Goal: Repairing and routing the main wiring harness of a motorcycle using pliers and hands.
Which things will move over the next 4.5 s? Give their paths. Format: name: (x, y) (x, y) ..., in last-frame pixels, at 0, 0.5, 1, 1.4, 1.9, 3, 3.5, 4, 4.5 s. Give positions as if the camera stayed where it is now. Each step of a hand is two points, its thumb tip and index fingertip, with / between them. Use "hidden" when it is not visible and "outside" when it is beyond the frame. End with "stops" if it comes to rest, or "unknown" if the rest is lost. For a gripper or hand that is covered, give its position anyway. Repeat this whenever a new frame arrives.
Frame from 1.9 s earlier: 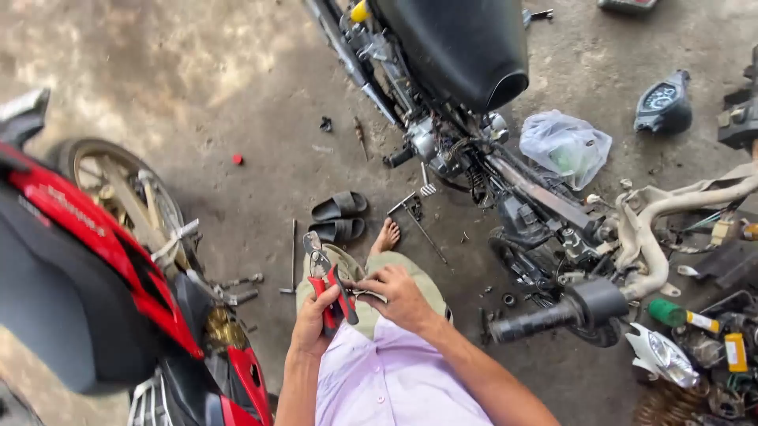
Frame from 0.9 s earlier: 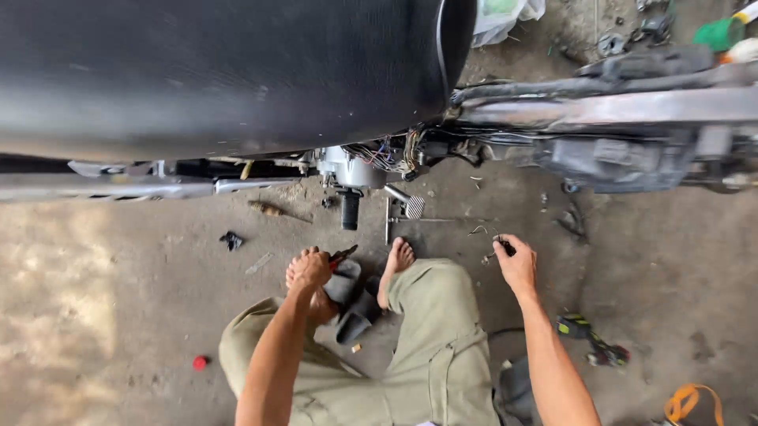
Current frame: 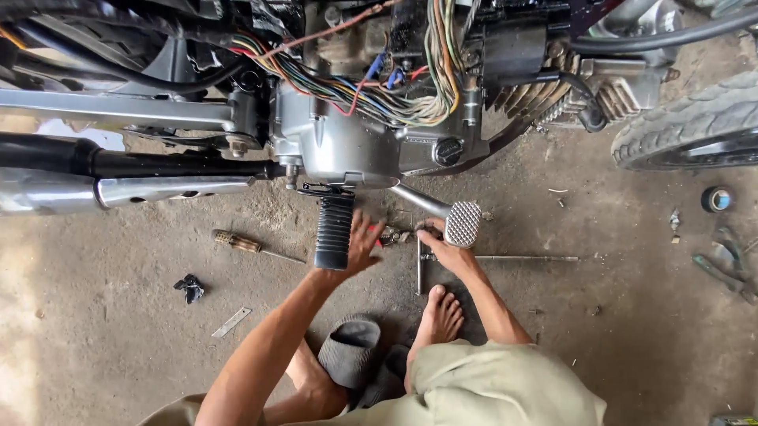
red-handled wire stripper pliers: (384, 235) (360, 280) (381, 281) (363, 277) (350, 297) (347, 366) (356, 315) (377, 287) (398, 271)
short thin black wire: hidden hidden (417, 254) (396, 238) (396, 253) (396, 262) (402, 258) (416, 261) (427, 264)
left hand: (377, 266)/(388, 222) (358, 307)/(350, 280) (378, 304)/(371, 300) (359, 301)/(356, 303) (351, 279)/(357, 301) (342, 330)/(335, 327) (358, 353)/(384, 320) (375, 330)/(390, 303) (385, 306)/(382, 276)
right hand: (414, 230)/(426, 221) (460, 223)/(457, 220) (404, 264)/(403, 252) (403, 247)/(397, 246) (396, 261)/(396, 257) (395, 268)/(400, 264) (408, 264)/(408, 259) (418, 269)/(425, 265) (416, 276)/(424, 269)

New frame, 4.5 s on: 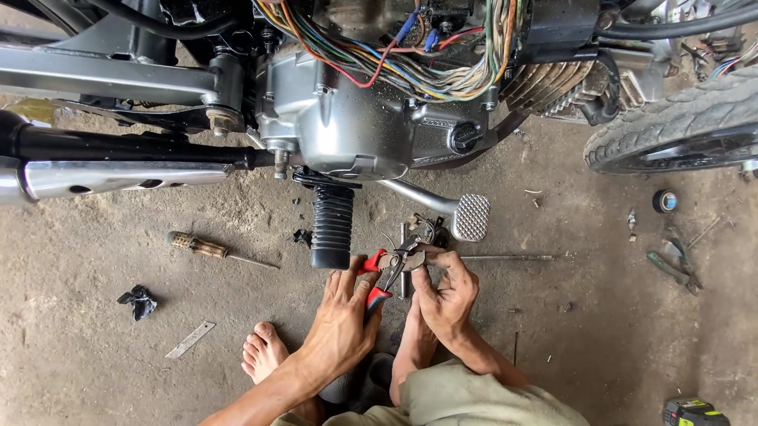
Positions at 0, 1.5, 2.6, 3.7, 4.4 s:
red-handled wire stripper pliers: (393, 264) (395, 256) (394, 255) (338, 286) (361, 264)
short thin black wire: (429, 254) hidden (405, 265) (422, 279) (406, 256)
left hand: (380, 303)/(376, 270) (361, 281)/(359, 260) (352, 281)/(355, 275) (352, 279)/(347, 295) (370, 289)/(377, 278)
right hand: (418, 267)/(425, 260) (406, 269)/(402, 262) (395, 262)/(393, 265) (410, 284)/(396, 281) (397, 260)/(394, 276)

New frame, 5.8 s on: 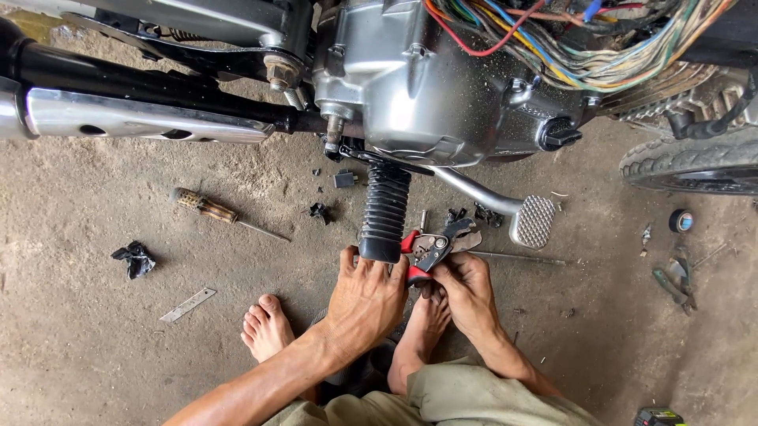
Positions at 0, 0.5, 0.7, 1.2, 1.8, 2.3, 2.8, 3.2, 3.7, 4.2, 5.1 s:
red-handled wire stripper pliers: (431, 250) (434, 252) (433, 251) (429, 252) (410, 263) (247, 258) stops
short thin black wire: (443, 264) (441, 264) (440, 264) (437, 265) (431, 295) (426, 263) (438, 332) hidden hidden hidden hidden
multicolored wiring harness: (628, 66) (628, 66) (628, 66) (628, 66) (628, 66) (628, 66) (628, 66) (608, 65) (635, 65) (701, 81) outside
left hand: (402, 282)/(402, 255) (398, 277)/(399, 260) (406, 277)/(399, 261) (384, 269)/(387, 261) (404, 297)/(388, 308) (238, 269)/(229, 263) (460, 354)/(463, 349) (561, 83)/(589, 24) outside (545, 28)/outside (347, 304)/(357, 289)
right hand: (428, 266)/(421, 267) (433, 265)/(426, 272) (435, 265)/(429, 265) (430, 265)/(420, 268) (431, 278)/(424, 276) (425, 273)/(412, 277) (537, 349)/(495, 322) outside outside outside outside

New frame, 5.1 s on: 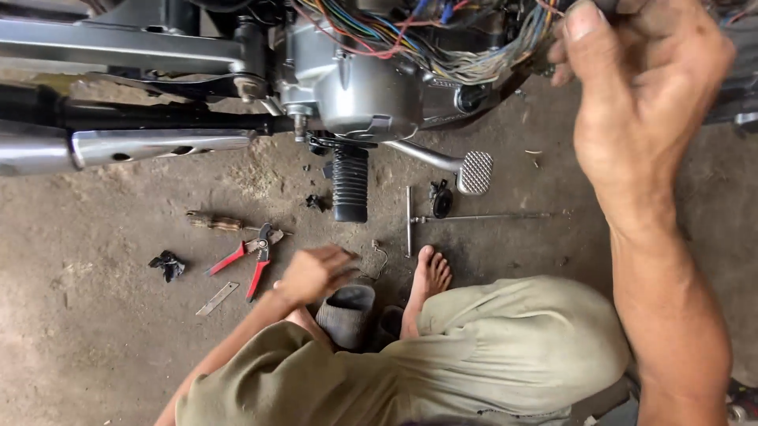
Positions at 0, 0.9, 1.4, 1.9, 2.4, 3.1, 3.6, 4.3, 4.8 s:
short thin black wire: hidden (409, 204) (438, 44) (408, 31) (393, 21) (389, 16) (387, 9) (383, 16) (365, 14)
multicolored wiring harness: (497, 64) (709, 12) (709, 12) (709, 12) (709, 12) (709, 12) (709, 12) (709, 12) (566, 61)
left hand: (348, 268)/(354, 255) (371, 219)/(362, 218) (356, 12)/outside (350, 10)/outside outside outside outside outside outside
right hand: (577, 1)/(581, 35) (461, 254)/(445, 236) (481, 70)/(489, 49) (472, 62)/(460, 59) (456, 68)/(443, 63) (455, 59)/(438, 48) (449, 51)/(441, 43) (454, 55)/(447, 44) (485, 69)/(494, 41)

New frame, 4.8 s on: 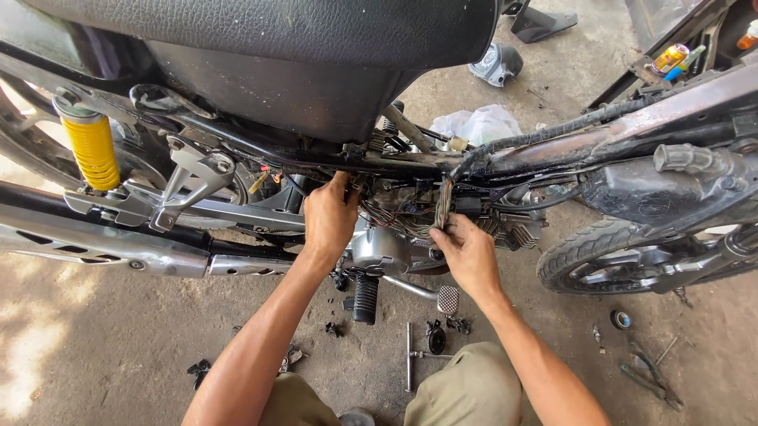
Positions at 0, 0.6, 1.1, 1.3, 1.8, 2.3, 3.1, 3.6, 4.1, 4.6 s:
multicolored wiring harness: (434, 227) (424, 204) (428, 204) (428, 207) (428, 207) (428, 207) (422, 200) (421, 199) (421, 201) (429, 217)
left hand: (359, 191)/(353, 187) (374, 181)/(370, 190) (383, 190)/(382, 190) (382, 179)/(382, 194) (394, 188)/(385, 182) (381, 177)/(390, 188) (379, 176)/(385, 179) (379, 177)/(385, 188) stops
right hand: (433, 234)/(439, 224) (439, 197)/(441, 188) (435, 201)/(442, 188) (435, 204)/(441, 189) (436, 207)/(443, 192) (437, 206)/(443, 192) (430, 192)/(436, 176) (429, 195)/(436, 180) (429, 196)/(438, 180) (438, 203)/(440, 191)

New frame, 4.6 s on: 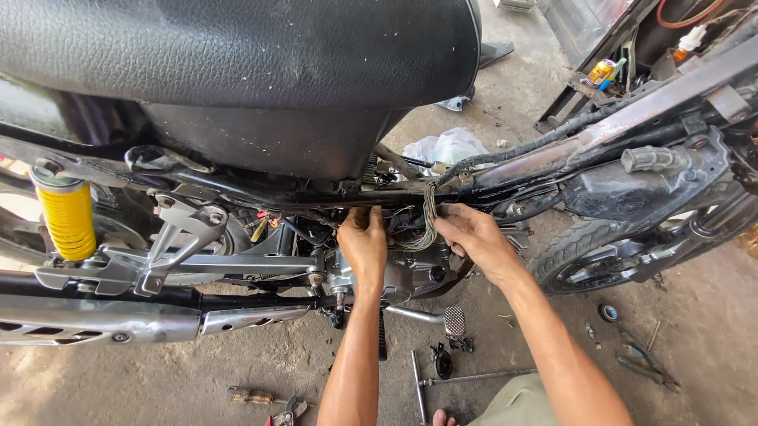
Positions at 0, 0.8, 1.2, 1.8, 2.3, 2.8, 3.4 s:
short thin black wire: hidden (348, 255) (392, 300) hidden hidden hidden hidden
multicolored wiring harness: (423, 239) (429, 241) (428, 245) hidden hidden hidden (284, 258)
left hand: (374, 209)/(379, 217) (344, 262)/(347, 257) (387, 303)/(388, 297) (391, 384)/(392, 391) (360, 374)/(357, 371) (444, 385)/(444, 360) (426, 409)/(428, 384)
right hand: (436, 225)/(434, 213) (456, 230)/(447, 228) (455, 231)/(454, 229) (530, 408)/(528, 381) outside (516, 357)/(513, 361) (505, 262)/(510, 262)

